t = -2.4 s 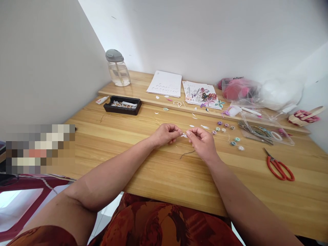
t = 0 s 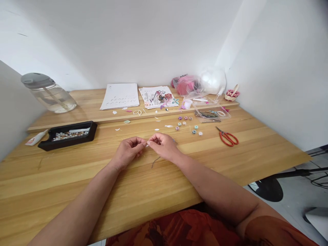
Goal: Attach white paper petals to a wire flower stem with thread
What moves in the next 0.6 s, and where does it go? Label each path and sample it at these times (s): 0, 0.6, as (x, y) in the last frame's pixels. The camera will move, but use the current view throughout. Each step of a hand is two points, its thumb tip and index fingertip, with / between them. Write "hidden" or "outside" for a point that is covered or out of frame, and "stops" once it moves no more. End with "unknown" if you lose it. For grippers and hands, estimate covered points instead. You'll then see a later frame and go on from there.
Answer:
right hand: (149, 142)/(150, 143) (193, 125)/(189, 127)

